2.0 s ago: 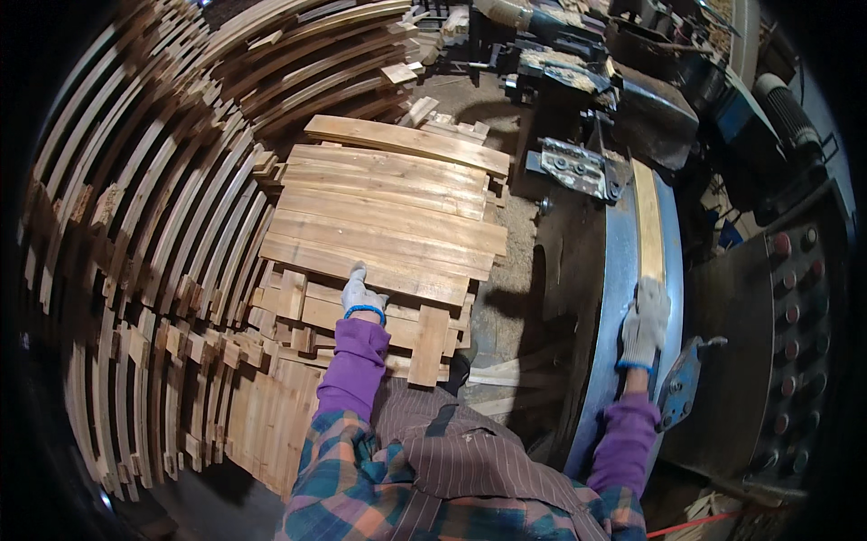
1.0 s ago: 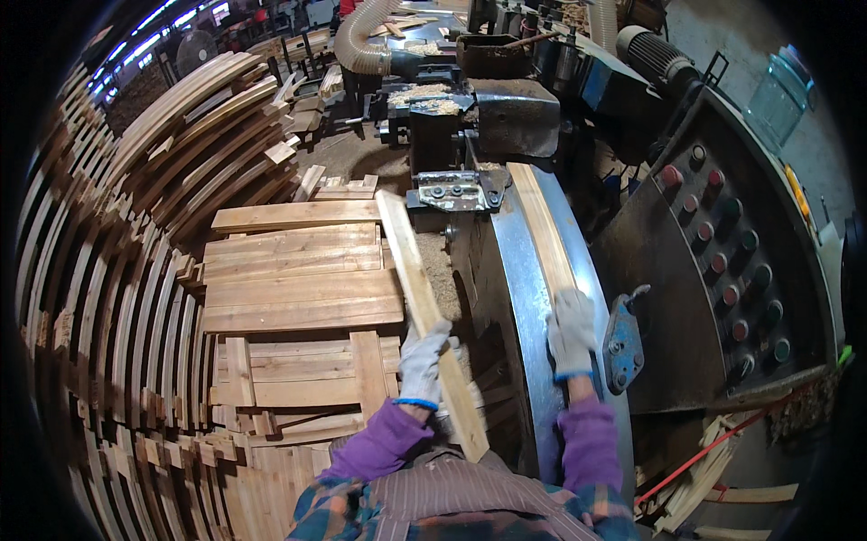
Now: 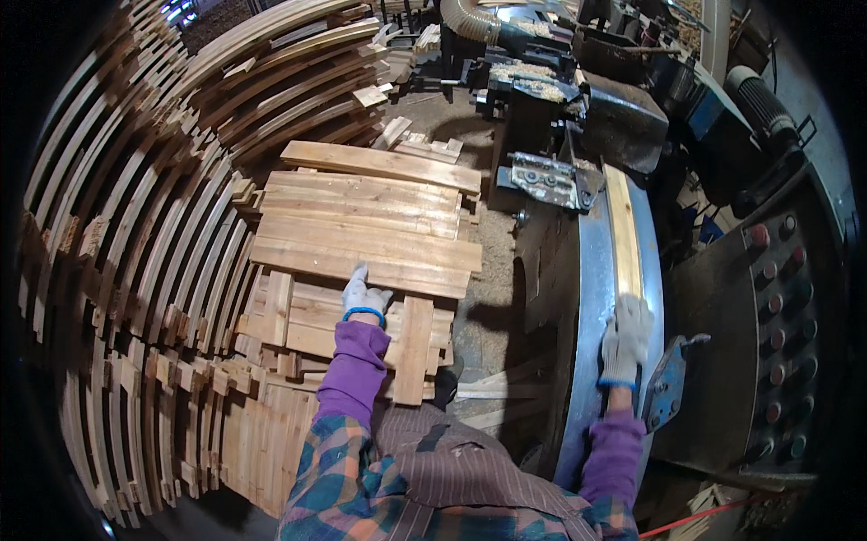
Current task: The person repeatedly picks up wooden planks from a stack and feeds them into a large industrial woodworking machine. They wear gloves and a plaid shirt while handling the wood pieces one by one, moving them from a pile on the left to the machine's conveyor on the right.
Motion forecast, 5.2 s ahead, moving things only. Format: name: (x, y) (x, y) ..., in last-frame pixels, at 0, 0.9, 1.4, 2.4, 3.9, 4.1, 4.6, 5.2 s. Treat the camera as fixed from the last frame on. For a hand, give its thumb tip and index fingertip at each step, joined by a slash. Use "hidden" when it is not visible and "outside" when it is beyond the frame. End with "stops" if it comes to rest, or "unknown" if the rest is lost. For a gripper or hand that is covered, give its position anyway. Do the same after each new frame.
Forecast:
wooden plank: (359, 269) (628, 319) (626, 219) hidden hidden hidden hidden hidden
wooden plank: (363, 253) (545, 305) (525, 253) (630, 215) hidden hidden hidden hidden
wooden plank: (368, 239) (368, 239) (368, 239) (406, 290) (640, 235) (624, 202) hidden hidden
wooden plank: hidden (378, 227) (378, 227) (411, 275) (517, 264) (543, 259) (627, 240) (631, 188)
wooden plank: (359, 216) (359, 216) (359, 216) (359, 216) (359, 216) (359, 216) (361, 215) (496, 234)
wooden plank: hidden hidden hidden (370, 202) (370, 202) (370, 202) (370, 202) (465, 241)
left hand: (359, 263)/(362, 267) (548, 328)/(556, 321) (535, 280)/(546, 270) (393, 293)/(394, 274) (499, 277)/(528, 280) (555, 313)/(567, 297) (374, 222)/(366, 218) (488, 302)/(498, 286)
right hand: (613, 320)/(621, 302) (592, 416)/(613, 397) (590, 347)/(611, 303) (574, 289)/(593, 252) (614, 265)/(629, 248) (556, 408)/(588, 359) (615, 334)/(627, 317) (499, 399)/(530, 348)

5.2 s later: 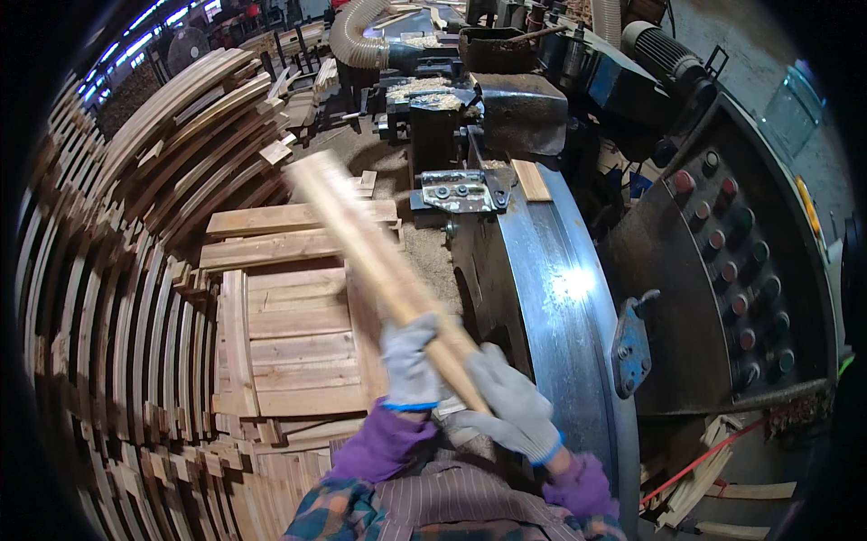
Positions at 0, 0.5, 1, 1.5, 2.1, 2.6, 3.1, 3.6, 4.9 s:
wooden plank: (396, 281) (552, 239) (526, 196) hidden hidden hidden hidden hidden hidden
wooden plank: (382, 284) (454, 298) (461, 263) (548, 231) (532, 194) hidden hidden hidden hidden
wooden plank: (278, 253) (278, 253) (278, 253) (289, 258) (395, 280) (560, 251) (540, 212) (520, 177) hidden
wooden plank: (276, 242) (276, 242) (276, 242) (276, 242) (379, 281) (466, 303) (424, 280) (490, 284) hidden
wooden plank: (291, 216) (291, 216) (291, 216) (291, 216) (291, 216) (291, 216) (291, 216) (291, 216) (516, 316)
left hand: (424, 331)/(430, 313) (464, 322)/(466, 308) (493, 301)/(498, 280) (299, 251)/(301, 255) (439, 332)/(442, 316) (487, 332)/(477, 315) (434, 289)/(444, 275) (511, 328)/(507, 302) (504, 328)/(527, 318)
right hand: (462, 418)/(475, 364) (565, 330)/(575, 317) (530, 389)/(546, 338) (567, 330)/(573, 305) (481, 409)/(493, 341) (569, 355)/(577, 341) (538, 261)/(544, 247) (543, 416)/(561, 369) (548, 459)/(572, 414)

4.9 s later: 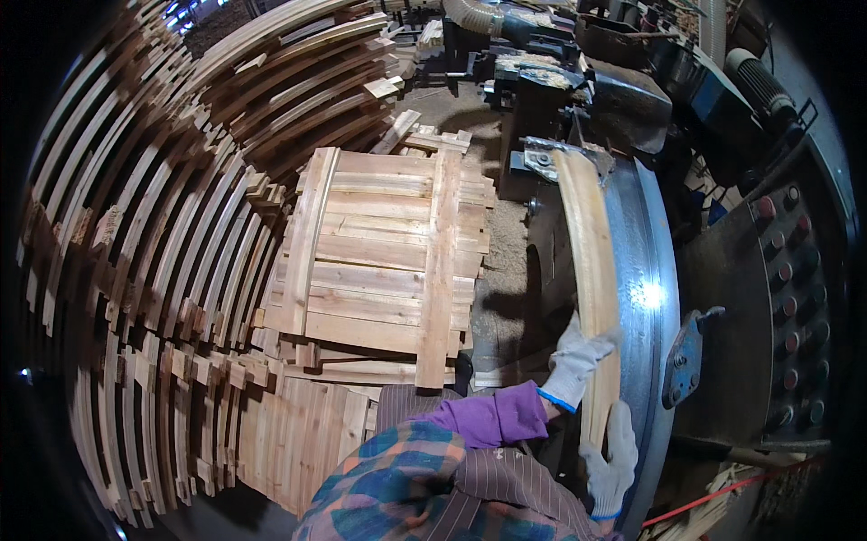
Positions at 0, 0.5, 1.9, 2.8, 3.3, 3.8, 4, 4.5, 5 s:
wooden plank: (600, 291) (641, 215) hidden hidden hidden hidden hidden hidden hidden
wooden plank: (585, 291) (530, 269) (633, 200) hidden hidden hidden hidden hidden hidden
wooden plank: (440, 264) (440, 264) (445, 263) (635, 314) (648, 211) (632, 163) hidden hidden hidden
wooden plank: hidden hidden (437, 263) (574, 284) (489, 241) (629, 338) (649, 266) (637, 207) (640, 172)
wooden plank: (310, 239) (310, 239) (310, 239) (310, 239) (310, 239) (310, 239) (319, 217) (344, 223) (606, 282)
wooden plank: hidden hidden hidden hidden hidden hidden (308, 215) (333, 225) (587, 282)
left hand: (576, 307)/(599, 304) (541, 311)/(526, 281) (451, 284)/(438, 261) (577, 356)/(572, 321) (506, 297)/(498, 262) (418, 272)/(405, 253) (325, 268)/(285, 250) (335, 265)/(339, 265) (576, 374)/(591, 348)
right hand: (584, 448)/(619, 410) (633, 275)/(640, 258) (584, 267)/(594, 240) (602, 436)/(637, 410) (619, 264)/(635, 241) (590, 464)/(620, 439) (626, 387)/(644, 367) (627, 264)/(638, 242) (585, 431)/(613, 395)

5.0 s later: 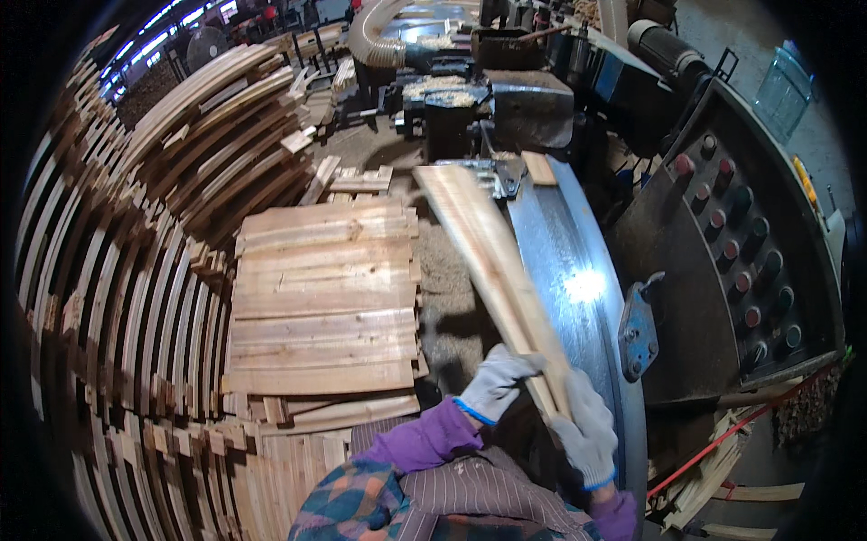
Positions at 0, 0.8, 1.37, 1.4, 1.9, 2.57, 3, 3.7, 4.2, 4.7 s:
wooden plank: (512, 281) (534, 190) hidden hidden hidden hidden hidden hidden hidden hidden
wooden plank: (490, 287) (400, 264) (557, 239) (549, 226) (533, 185) hidden hidden hidden hidden hidden
wooden plank: (318, 380) (318, 380) (322, 383) (320, 386) (313, 333) (557, 223) (537, 189) hidden hidden hidden
wooden plank: (320, 358) (320, 358) (320, 358) (320, 358) (311, 341) (455, 310) (427, 277) (564, 228) (554, 200) (535, 170)
wooden plank: hidden hidden hidden hidden hidden (314, 357) (314, 357) (327, 356) (308, 373) (427, 293)
wooden plank: hidden hidden hidden hidden hidden (318, 337) (318, 337) (318, 337) (312, 358) (420, 297)
left hand: (524, 373)/(531, 345) (468, 322)/(466, 306) (321, 388)/(322, 388) (320, 386)/(322, 386) (361, 359)/(359, 345) (475, 327)/(475, 319) (456, 303)/(464, 287) (330, 353)/(334, 355) (316, 380)/(307, 371) (448, 328)/(466, 314)
right hand: (549, 424)/(566, 383) (521, 307)/(531, 265) (582, 343)/(588, 318) (579, 320)/(584, 296) (457, 375)/(452, 320) (579, 300)/(589, 276) (513, 366)/(527, 306) (578, 298)/(588, 269) (555, 258)/(560, 233) (495, 424)/(511, 368)

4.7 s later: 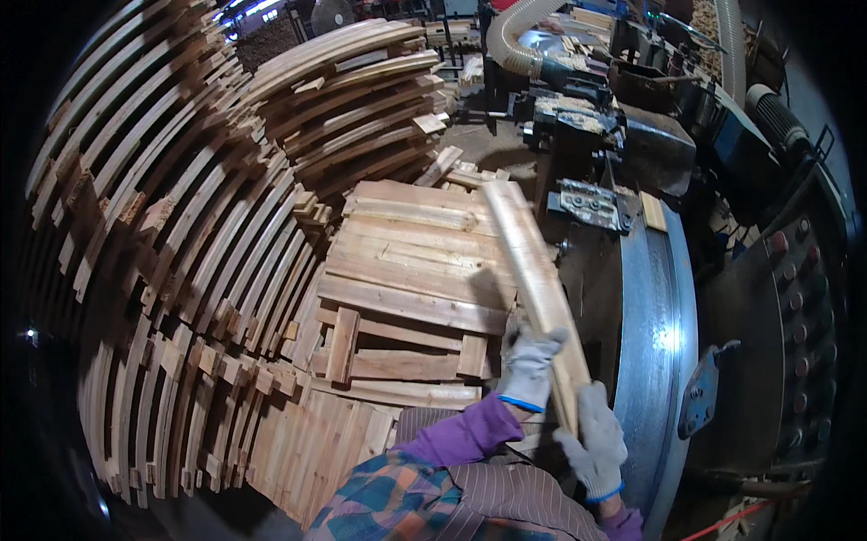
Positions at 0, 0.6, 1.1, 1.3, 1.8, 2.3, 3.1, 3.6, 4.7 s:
wooden plank: (545, 298) (657, 244) (649, 208) (649, 208) hidden hidden hidden hidden hidden
wooden plank: (530, 300) (490, 317) (594, 310) (643, 359) (665, 242) (654, 205) hidden hidden hidden
wooden plank: (412, 306) (412, 306) (412, 306) (412, 306) (421, 318) (630, 352) (652, 217) hidden hidden
wooden plank: (417, 280) (417, 280) (417, 280) (417, 280) (425, 310) (595, 340) (570, 280) (661, 274) hidden
wooden plank: hidden hidden hidden hidden (430, 278) (430, 278) (430, 278) (419, 285) (656, 273)
wooden plank: hidden hidden hidden hidden (434, 259) (434, 259) (434, 259) (434, 259) (526, 328)
left hand: (539, 338)/(557, 330) (497, 332)/(494, 321) (556, 343)/(575, 338) (468, 331)/(468, 338) (409, 313)/(410, 307) (594, 359)/(603, 352) (583, 334)/(594, 317) (422, 290)/(423, 290) (538, 341)/(542, 335)
right hand: (557, 438)/(589, 390) (659, 309)/(667, 290) (593, 444)/(623, 407) (615, 466)/(640, 446) (644, 279)/(650, 270) (595, 476)/(631, 448) (593, 412)/(624, 367) (652, 356)/(664, 334) (650, 370)/(663, 345)

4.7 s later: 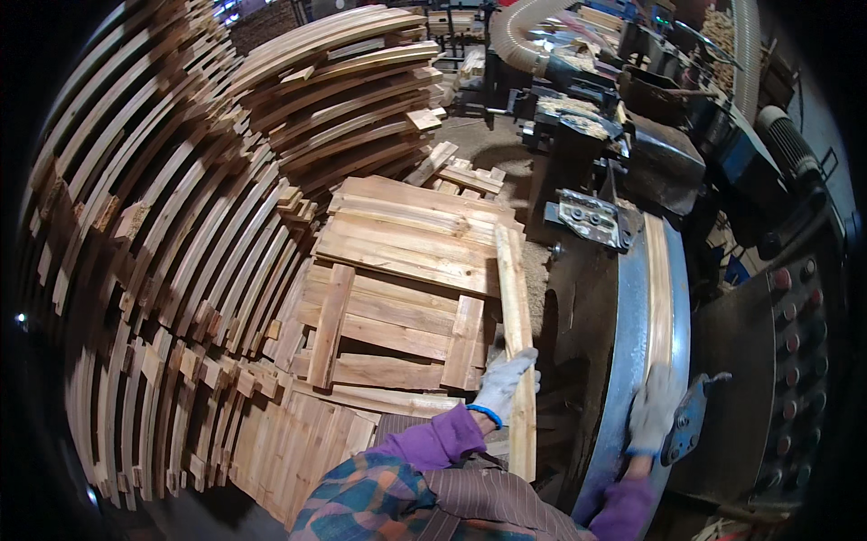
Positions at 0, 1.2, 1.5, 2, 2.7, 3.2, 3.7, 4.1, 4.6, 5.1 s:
wooden plank: (518, 345) (662, 281) (657, 275) (662, 257) hidden hidden hidden hidden hidden hidden
wooden plank: (404, 265) (421, 266) (406, 309) (488, 303) (668, 297) (661, 235) hidden hidden hidden hidden
wooden plank: (408, 249) (408, 249) (405, 305) (462, 308) (581, 331) (572, 283) (661, 295) (656, 283) (658, 241) hidden
wooden plank: hidden (435, 235) (435, 235) (435, 235) (435, 235) (435, 235) (425, 244) (415, 275) (568, 284) (667, 293)
wooden plank: hidden hidden hidden hidden (436, 226) (436, 226) (436, 226) (427, 258) (544, 282) (540, 311)
left hand: (529, 356)/(533, 350) (414, 266)/(414, 272) (386, 294)/(392, 287) (469, 323)/(479, 311) (583, 359)/(586, 349) (580, 346)/(588, 336) (438, 252)/(430, 259) (410, 262)/(409, 263) (546, 333)/(569, 325) (539, 327)/(545, 323)
right hand: (640, 391)/(656, 368) (646, 351)/(655, 332) (638, 368)/(647, 343) (616, 320)/(634, 292) (637, 390)/(649, 372) (582, 421)/(612, 378) (641, 399)/(656, 376) (637, 377)/(651, 352) (576, 421)/(609, 377) (644, 376)/(657, 354)

